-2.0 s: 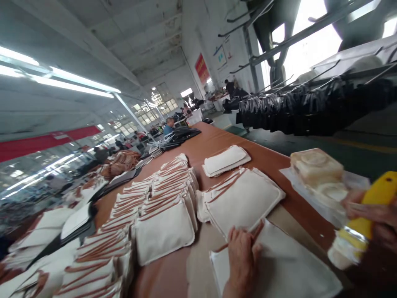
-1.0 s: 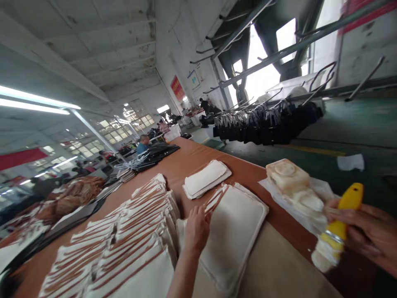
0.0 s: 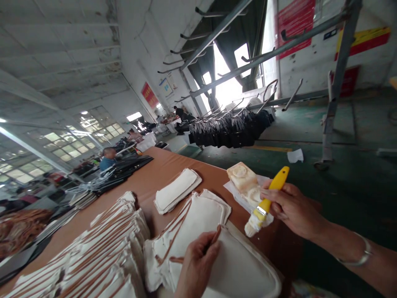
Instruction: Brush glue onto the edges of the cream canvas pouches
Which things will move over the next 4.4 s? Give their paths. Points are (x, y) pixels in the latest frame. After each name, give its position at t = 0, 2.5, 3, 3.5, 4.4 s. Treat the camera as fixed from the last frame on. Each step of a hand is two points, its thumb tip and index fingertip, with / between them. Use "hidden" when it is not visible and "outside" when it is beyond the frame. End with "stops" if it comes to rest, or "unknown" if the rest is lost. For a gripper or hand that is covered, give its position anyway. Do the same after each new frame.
yellow-handled glue brush: (267, 203) (263, 258) (283, 178) (262, 188) (271, 198)
cream canvas pouch with brown trim: (236, 267) hidden (180, 289) (227, 269) (241, 279)
right hand: (262, 192)/(263, 195) (253, 262)/(265, 269) (275, 179)/(277, 184) (258, 191)/(256, 193) (262, 200)/(261, 204)

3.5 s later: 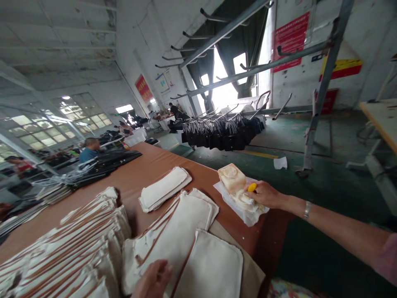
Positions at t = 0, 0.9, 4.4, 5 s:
yellow-handled glue brush: (251, 190) (259, 197) hidden (267, 224)
cream canvas pouch with brown trim: (211, 269) (225, 278) outside hidden
cream canvas pouch with brown trim: (181, 228) (181, 228) (176, 250) (188, 239)
left hand: (174, 266)/(175, 264) (204, 248)/(207, 245) (147, 243)/(147, 238) (181, 206)/(178, 205)
right hand: (246, 192)/(244, 194) (251, 199)/(250, 203) unknown

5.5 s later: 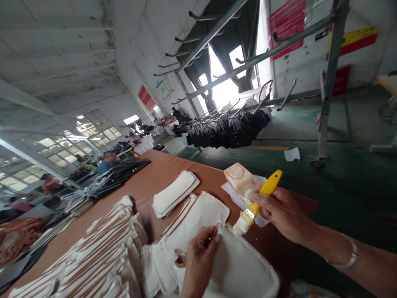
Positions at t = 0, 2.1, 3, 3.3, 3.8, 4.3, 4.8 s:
yellow-handled glue brush: (257, 204) (285, 209) (285, 198) (270, 222) (237, 227) (245, 227) (249, 225)
cream canvas pouch with brown trim: (239, 269) outside outside (224, 296) outside (238, 296) outside
left hand: (219, 235)/(220, 236) (235, 277)/(234, 278) outside (200, 265)/(200, 274) (216, 272)/(215, 266) (211, 263)/(211, 268) (213, 266)/(215, 269)
right hand: (254, 195)/(256, 202) (279, 195)/(288, 207) (283, 185)/(288, 194) (265, 209)/(276, 222) (232, 220)/(237, 226) (239, 218)/(245, 225) (244, 217)/(247, 222)

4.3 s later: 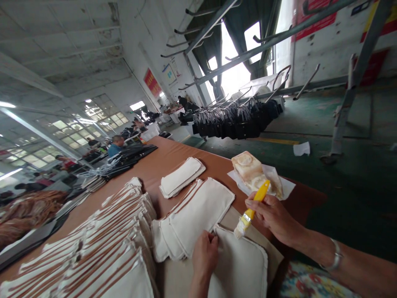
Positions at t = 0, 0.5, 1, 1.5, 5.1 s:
yellow-handled glue brush: (252, 209) (256, 207) (256, 204) (250, 212) (286, 172)
cream canvas pouch with brown trim: (238, 267) (243, 269) (250, 271) (258, 276) hidden
cream canvas pouch with brown trim: (200, 212) (200, 212) (200, 212) (200, 212) (218, 213)
left hand: (214, 239)/(214, 242) (216, 242)/(217, 243) (230, 249)/(232, 243) (237, 259)/(238, 252) (210, 194)/(209, 198)
right hand: (247, 200)/(251, 207) (252, 199)/(254, 205) (251, 196)/(254, 202) (243, 209)/(247, 215) (280, 170)/(277, 174)

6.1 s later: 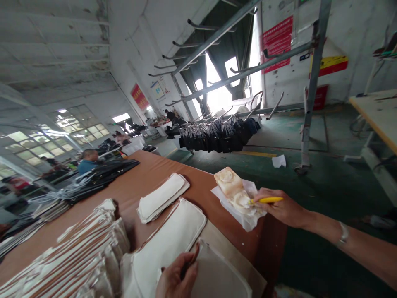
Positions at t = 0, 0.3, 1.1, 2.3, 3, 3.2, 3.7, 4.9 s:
yellow-handled glue brush: (262, 201) (272, 194) (241, 222) (242, 245) (263, 201) (254, 214) (232, 222) (230, 229)
cream canvas pouch with brown trim: (214, 277) (224, 289) outside outside outside outside outside outside
left hand: (198, 263)/(201, 259) (203, 270)/(205, 273) (216, 280)/(223, 280) outside (153, 284)/outside (176, 284)/outside (202, 265)/(201, 271) (232, 295)/(233, 296)
right hand: (259, 203)/(255, 203) (266, 193)/(267, 197) (232, 223)/(236, 231) (232, 231)/(237, 234) (260, 192)/(266, 199) (250, 203)/(263, 215) (228, 212)/(233, 218) (224, 222)/(231, 231)

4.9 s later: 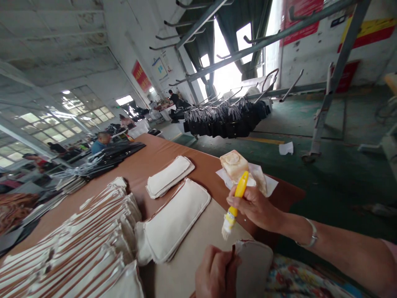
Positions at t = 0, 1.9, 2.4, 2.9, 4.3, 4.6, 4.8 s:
yellow-handled glue brush: (235, 205) hidden hidden (276, 200) (295, 196) (327, 198) (320, 210)
cream canvas pouch with brown trim: (177, 218) (189, 197) (189, 199) (201, 213) (235, 272) (239, 295) (235, 295)
left hand: (233, 259)/(233, 261) (174, 197)/(175, 195) (177, 199)/(176, 195) (195, 200)/(195, 199) (218, 266)/(225, 263) (221, 285)/(228, 288) (223, 265)/(227, 265)

